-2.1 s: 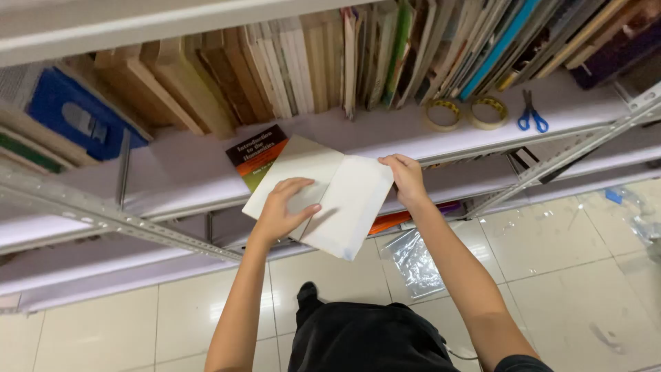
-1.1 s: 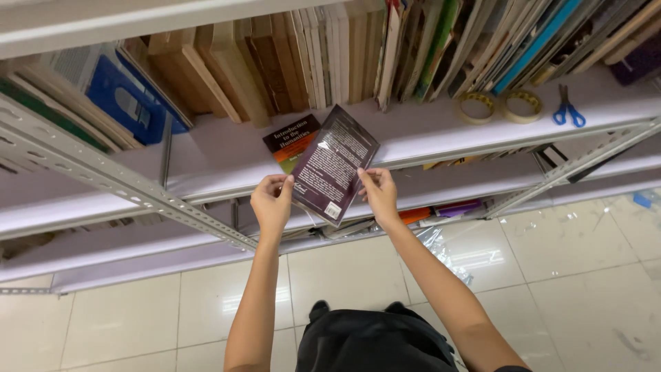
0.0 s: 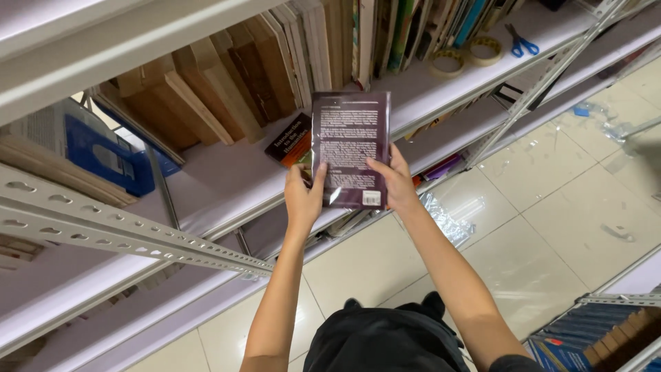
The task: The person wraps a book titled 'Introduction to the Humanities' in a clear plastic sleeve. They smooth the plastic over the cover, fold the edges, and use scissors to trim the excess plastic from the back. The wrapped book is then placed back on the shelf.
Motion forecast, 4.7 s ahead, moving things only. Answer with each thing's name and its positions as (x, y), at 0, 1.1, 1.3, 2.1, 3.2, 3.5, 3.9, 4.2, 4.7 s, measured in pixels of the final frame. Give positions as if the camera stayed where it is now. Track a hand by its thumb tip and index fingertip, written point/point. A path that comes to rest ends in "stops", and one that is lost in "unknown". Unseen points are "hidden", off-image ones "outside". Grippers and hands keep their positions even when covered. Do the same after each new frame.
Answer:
green 'Introduction to the Humanities' book in clear plastic: (350, 150) (581, 182) (610, 185) (642, 167) (560, 152) (553, 158) (543, 160) (541, 160) (539, 165)
left hand: (324, 165)/(310, 170) (561, 172)/(541, 156) (597, 181)/(587, 166) (602, 205)/(610, 172) (535, 167)/(541, 153) (537, 164)/(540, 149) (535, 165)/(534, 153) (532, 167)/(530, 154) (533, 172)/(531, 160)
right hand: (368, 160)/(371, 140) (639, 162)/(608, 157) outside/(636, 163) (634, 180)/outside (576, 166)/(573, 147) (586, 158)/(593, 144) (578, 157)/(576, 147) (567, 154)/(574, 146) (562, 162)/(568, 146)

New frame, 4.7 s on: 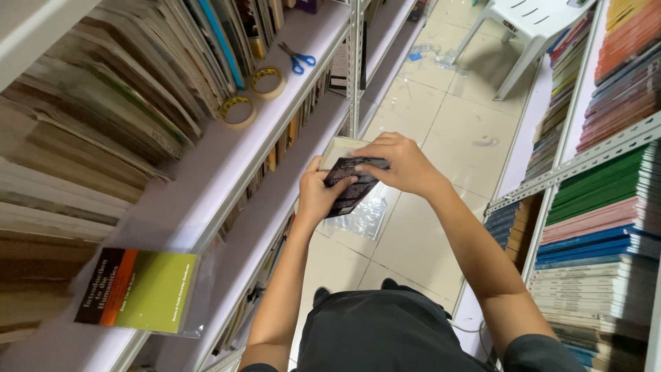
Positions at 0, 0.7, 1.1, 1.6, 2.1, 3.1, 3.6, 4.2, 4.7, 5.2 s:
green 'Introduction to the Humanities' book in clear plastic: (350, 177) (348, 176) (335, 177) (315, 191) (326, 208) (244, 266) (156, 304) (215, 283) (265, 254) (275, 189)
left hand: (354, 181)/(347, 171) (351, 185)/(345, 173) (339, 191)/(331, 178) (330, 203)/(320, 193) (340, 224)/(327, 217) (239, 293)/(234, 277) (131, 349)/(133, 325) (257, 350)/(209, 308) (232, 288)/(232, 261) (266, 205)/(256, 195)
right hand: (360, 170)/(356, 155) (365, 169)/(364, 161) (350, 177)/(346, 165) (338, 188)/(331, 178) (353, 200)/(347, 195) (236, 241)/(238, 200) (229, 348)/(192, 326) (228, 279)/(214, 264) (277, 234)/(260, 222) (303, 176)/(303, 181)

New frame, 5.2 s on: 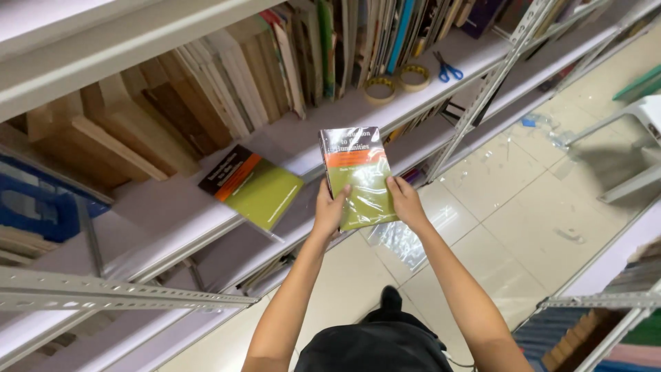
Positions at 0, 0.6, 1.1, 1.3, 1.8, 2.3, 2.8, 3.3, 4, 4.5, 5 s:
green 'Introduction to the Humanities' book in clear plastic: (358, 178) (343, 138) (334, 141) (336, 140) (340, 130) stops
green 'Introduction to the Humanities' book with loose plastic sleeve: (250, 186) (250, 186) (250, 186) (250, 186) (248, 184) (235, 194) (229, 213) (237, 211) (235, 210) (221, 219) (235, 217)
left hand: (349, 186)/(343, 174) (393, 164)/(361, 130) (358, 159)/(351, 130) (362, 164)/(352, 130) (300, 188)/(281, 177) (240, 225)/(239, 225) (218, 236)/(224, 231) (220, 231)/(228, 227) (216, 230)/(223, 230) (210, 230)/(221, 227) (228, 235)/(236, 227)
right hand: (390, 178)/(384, 183) (377, 128)/(378, 126) (375, 135)/(374, 140) (376, 134)/(379, 141) (355, 142)/(355, 139) (263, 197)/(265, 179) (258, 204)/(267, 184) (271, 215)/(278, 212) (260, 188)/(265, 182) (243, 187)/(249, 181) (260, 188)/(263, 188)

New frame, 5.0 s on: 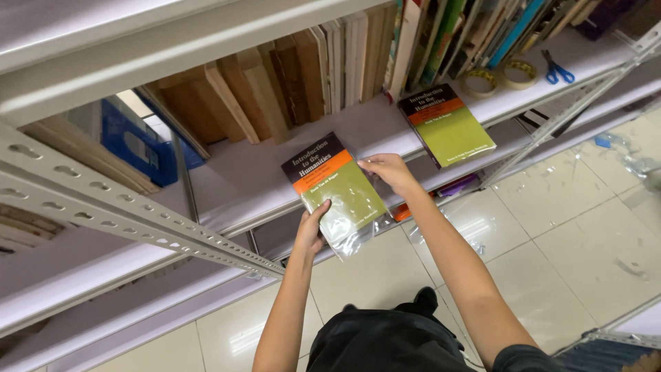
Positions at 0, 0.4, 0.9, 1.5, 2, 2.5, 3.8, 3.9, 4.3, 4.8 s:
green 'Introduction to the Humanities' book with loose plastic sleeve: (334, 188) (371, 181) (375, 175) (365, 165) (366, 161) (366, 161) (375, 164) (376, 165) (400, 156) (432, 138)
left hand: (328, 203)/(331, 198) (360, 197)/(363, 190) (366, 171)/(360, 175) (392, 184)/(381, 163) (453, 170)/(442, 156) (539, 180)/(530, 164) (353, 158)/(341, 159) (352, 158)/(341, 165) (368, 158)/(368, 163) (409, 151)/(405, 139)
right hand: (361, 165)/(361, 165) (422, 165)/(425, 160) (413, 169)/(417, 168) (402, 171)/(403, 168) (458, 164)/(452, 160) (560, 159)/(559, 156) (406, 172)/(405, 169) (412, 169)/(408, 164) (439, 160)/(433, 153) (504, 141)/(511, 121)

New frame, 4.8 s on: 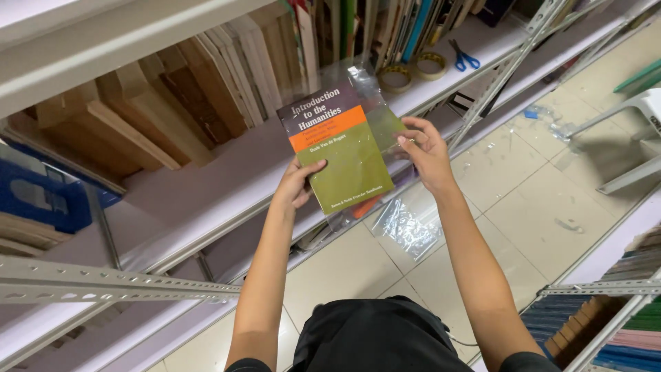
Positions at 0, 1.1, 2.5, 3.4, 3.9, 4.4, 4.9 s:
green 'Introduction to the Humanities' book with loose plastic sleeve: (335, 148) (361, 162) (343, 183) (275, 173) (267, 177) (264, 177) (256, 175)
left hand: (322, 163)/(319, 149) (344, 181)/(343, 166) (329, 200)/(329, 184) (270, 171)/(253, 149) (301, 191)/(290, 171) (293, 190)/(284, 170) (280, 196)/(275, 177)
right hand: (403, 139)/(406, 119) (392, 168)/(392, 153) (385, 154)/(367, 159) (311, 183)/(307, 175) (311, 188)/(302, 170) (310, 188)/(301, 179) (325, 163)/(323, 165)

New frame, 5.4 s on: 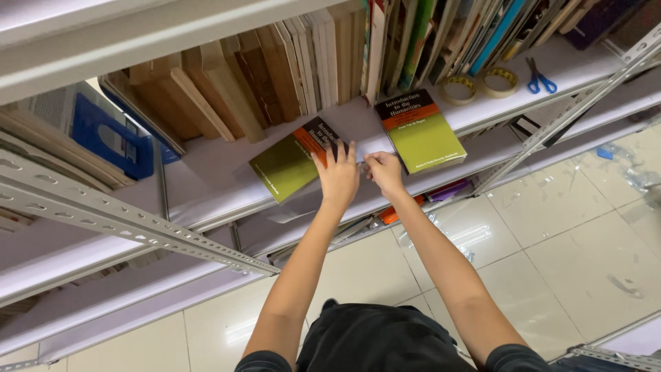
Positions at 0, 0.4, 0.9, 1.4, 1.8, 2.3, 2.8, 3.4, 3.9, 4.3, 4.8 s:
green 'Introduction to the Humanities' book with loose plastic sleeve: (297, 159) (302, 158) (308, 154) (308, 154) (308, 154) (308, 154) (311, 162) (334, 167) stops
left hand: (357, 165)/(350, 142) (362, 177)/(351, 150) (403, 178)/(403, 168) (488, 210)/(485, 209) (499, 195)/(486, 202) (384, 185)/(382, 173) (287, 157)/(279, 150) (313, 169)/(305, 165) (319, 185)/(312, 159) (321, 190)/(310, 166) (317, 179)/(307, 165)
right hand: (364, 155)/(364, 158) (380, 140)/(382, 143) (414, 188)/(413, 191) (498, 217)/(495, 216) (558, 219)/(558, 203) (415, 218)/(409, 204) (332, 213)/(329, 204) (372, 184)/(377, 187) (378, 176)/(392, 167) (366, 176)/(374, 171) (368, 169)/(369, 165)

